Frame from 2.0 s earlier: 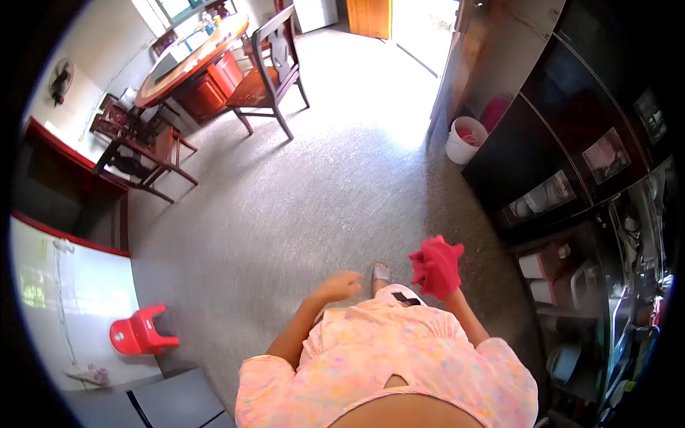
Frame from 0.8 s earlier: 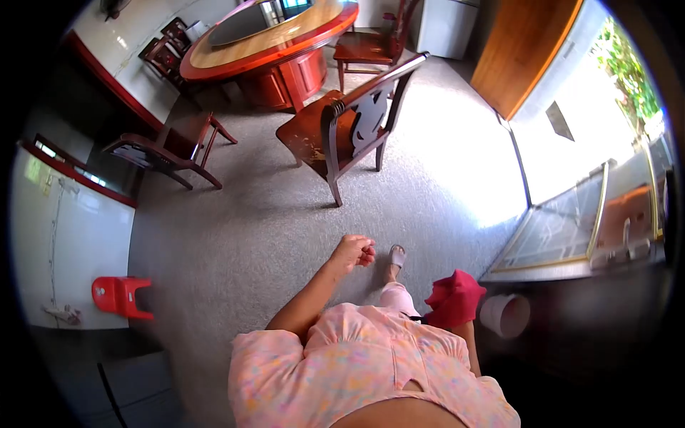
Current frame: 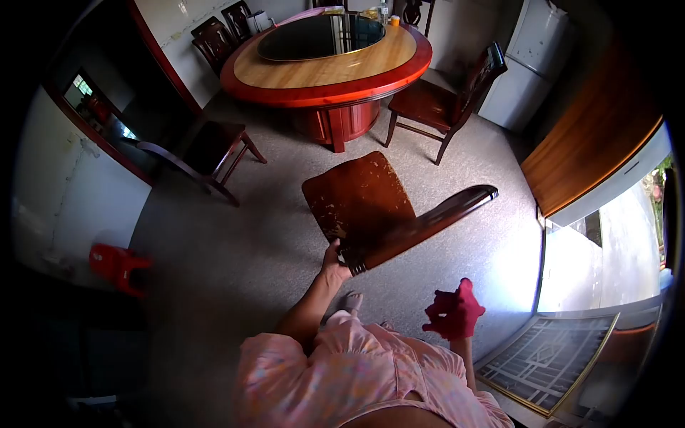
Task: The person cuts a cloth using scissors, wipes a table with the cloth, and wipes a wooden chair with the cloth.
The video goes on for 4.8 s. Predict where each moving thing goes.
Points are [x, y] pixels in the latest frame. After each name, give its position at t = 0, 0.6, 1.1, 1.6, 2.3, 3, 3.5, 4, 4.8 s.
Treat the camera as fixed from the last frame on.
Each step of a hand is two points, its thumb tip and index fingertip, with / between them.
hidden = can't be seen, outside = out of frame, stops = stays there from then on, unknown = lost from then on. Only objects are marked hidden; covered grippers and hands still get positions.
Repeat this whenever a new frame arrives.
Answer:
red cloth: [454, 311] [440, 276] [450, 258] [476, 203] [473, 122] [363, 65] [405, 63] [316, 81] [313, 70]
wooden chair with chipped seat: [375, 217] [332, 213] [335, 206] stops
left hand: [341, 240]/[355, 237] [252, 218]/[258, 220] [230, 224]/[240, 222] [427, 134]/[426, 125] [465, 107]/[471, 111] [361, 58]/[357, 63] [418, 65]/[414, 63] [324, 80]/[319, 79] [325, 67]/[319, 66]
right hand: [432, 319]/[442, 312] [419, 280]/[429, 269] [461, 250]/[463, 249] [484, 187]/[482, 192] [471, 117]/[464, 112] [444, 67]/[441, 68] [428, 54]/[428, 53] [421, 55]/[426, 53] [421, 53]/[426, 53]

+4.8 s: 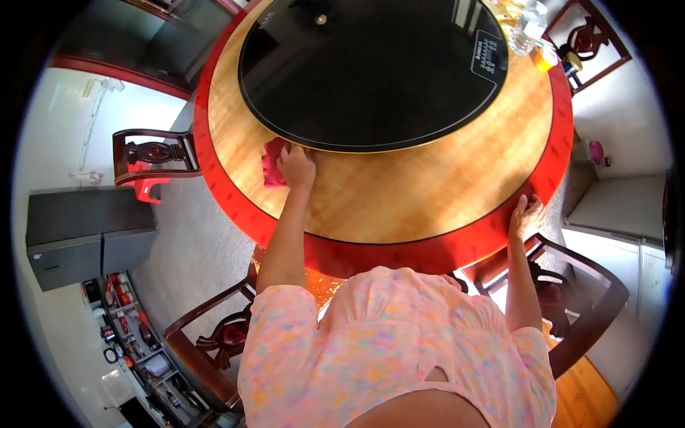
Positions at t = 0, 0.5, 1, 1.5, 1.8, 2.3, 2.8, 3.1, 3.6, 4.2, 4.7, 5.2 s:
red cloth: [276, 163] [359, 171] [481, 189] [474, 196] [457, 192] [461, 179] [513, 104] [528, 96] [462, 222] [536, 100] [545, 166] [458, 248]
left hand: [305, 151]/[299, 143] [397, 159]/[392, 149] [489, 214]/[493, 205] [464, 164]/[479, 162] [439, 165]/[432, 152] [472, 195]/[472, 172] [517, 116]/[518, 101] [532, 108]/[534, 97] [458, 227]/[470, 215] [542, 110]/[545, 101] [545, 181]/[554, 173] [455, 267]/[468, 256]
right hand: [523, 195]/[533, 197] [521, 195]/[532, 195] [524, 195]/[532, 195] [525, 195]/[532, 195] [524, 195]/[532, 195] [539, 180]/[551, 191] [539, 181]/[551, 194] [539, 182]/[550, 195] [542, 183]/[549, 194] [541, 185]/[549, 195] [556, 194]/[545, 192] [538, 181]/[542, 199]

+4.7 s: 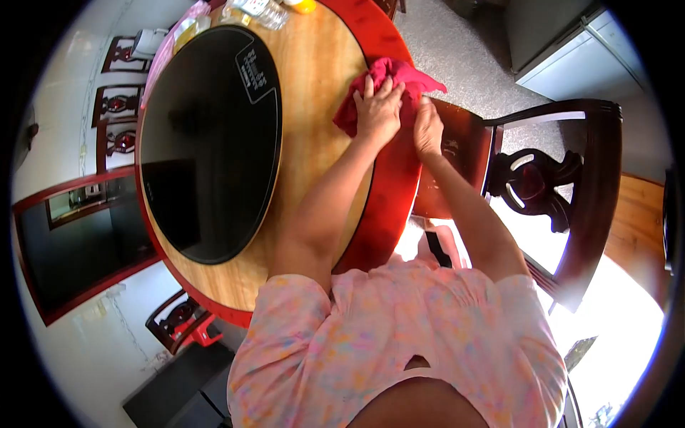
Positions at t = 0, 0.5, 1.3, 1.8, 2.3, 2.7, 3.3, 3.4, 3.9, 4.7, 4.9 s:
red cloth: [385, 91] [371, 243] [300, 288] [274, 295] [241, 288] [245, 283] [230, 266] [240, 259] [263, 250] [345, 205] [347, 208]
left hand: [400, 102]/[402, 84] [383, 258]/[386, 241] [315, 286]/[301, 278] [276, 306]/[266, 302] [229, 292]/[226, 275] [220, 285]/[228, 268] [216, 267]/[215, 247] [217, 255]/[223, 240] [227, 238]/[241, 222] [320, 217]/[337, 209] [331, 228]/[334, 219]
right hand: [424, 100]/[423, 102] [398, 107]/[427, 111] [398, 101]/[433, 106] [397, 100]/[433, 105] [397, 99]/[433, 104] [398, 101]/[431, 108] [398, 101]/[433, 107] [398, 101]/[433, 108] [400, 104]/[431, 100] [376, 232]/[377, 235] [378, 235]/[376, 235]

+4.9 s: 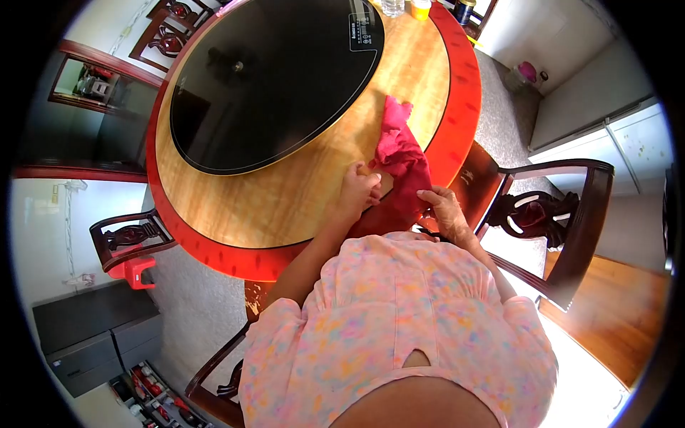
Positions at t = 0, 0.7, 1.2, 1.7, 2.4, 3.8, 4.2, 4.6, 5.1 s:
red cloth: [400, 160] [394, 164] [385, 152] [393, 149] [418, 181] [312, 165] [234, 223] [409, 176] [226, 247]
left hand: [378, 171]/[377, 170] [352, 151]/[347, 141] [356, 162]/[359, 149] [411, 168]/[407, 141] [422, 200]/[432, 191] [316, 166]/[313, 154] [242, 214]/[238, 215] [414, 188]/[420, 181] [236, 236]/[229, 237]
right hand: [420, 192]/[415, 194] [433, 201]/[429, 201] [423, 144]/[410, 145] [452, 128]/[472, 124] [445, 129]/[468, 120] [455, 125]/[468, 115] [452, 118]/[472, 114] stops

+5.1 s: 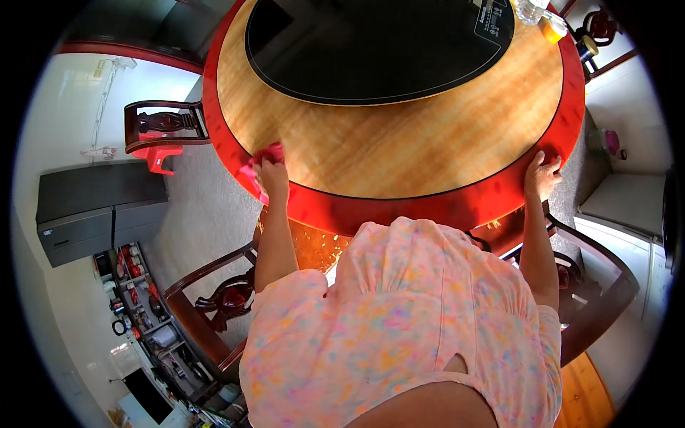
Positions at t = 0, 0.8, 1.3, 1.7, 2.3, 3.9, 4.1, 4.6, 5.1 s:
red cloth: [263, 168] [434, 110] [401, 65] [415, 70] [335, 73] [310, 57] [348, 52] [344, 53] [399, 53]
round black glass turntable: [377, 34] [377, 34] [384, 19] [381, 18] [381, 22] stops
left hand: [277, 161]/[270, 159] [425, 118]/[426, 96] [407, 67]/[404, 64] [415, 79]/[418, 69] [346, 82]/[345, 80] [317, 70]/[314, 66] [362, 60]/[359, 56] [357, 62]/[350, 62] [420, 56]/[412, 59]

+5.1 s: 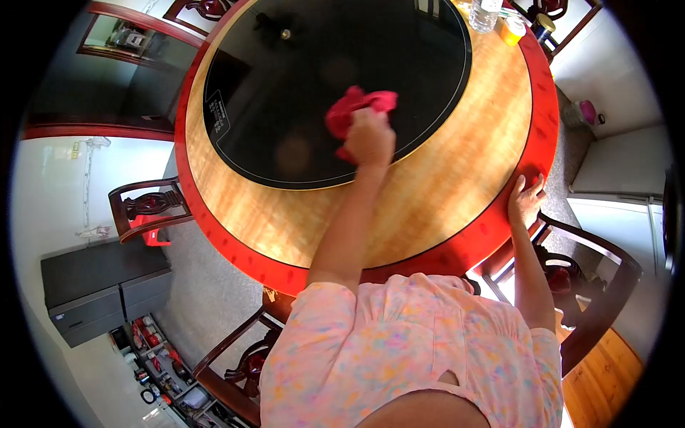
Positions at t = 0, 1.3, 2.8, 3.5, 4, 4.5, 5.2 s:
red cloth: [359, 116] [391, 115] [378, 136] [394, 122] [301, 140] [394, 114] [292, 114]
round black glass turntable: [336, 82] [342, 70] [337, 75] [337, 75] [336, 73] [341, 71] [343, 68]
left hand: [381, 113]/[373, 119] [423, 109]/[397, 89] [400, 139]/[396, 123] [416, 118]/[409, 104] [311, 141]/[304, 127] [414, 110]/[409, 98] [305, 98]/[296, 93]

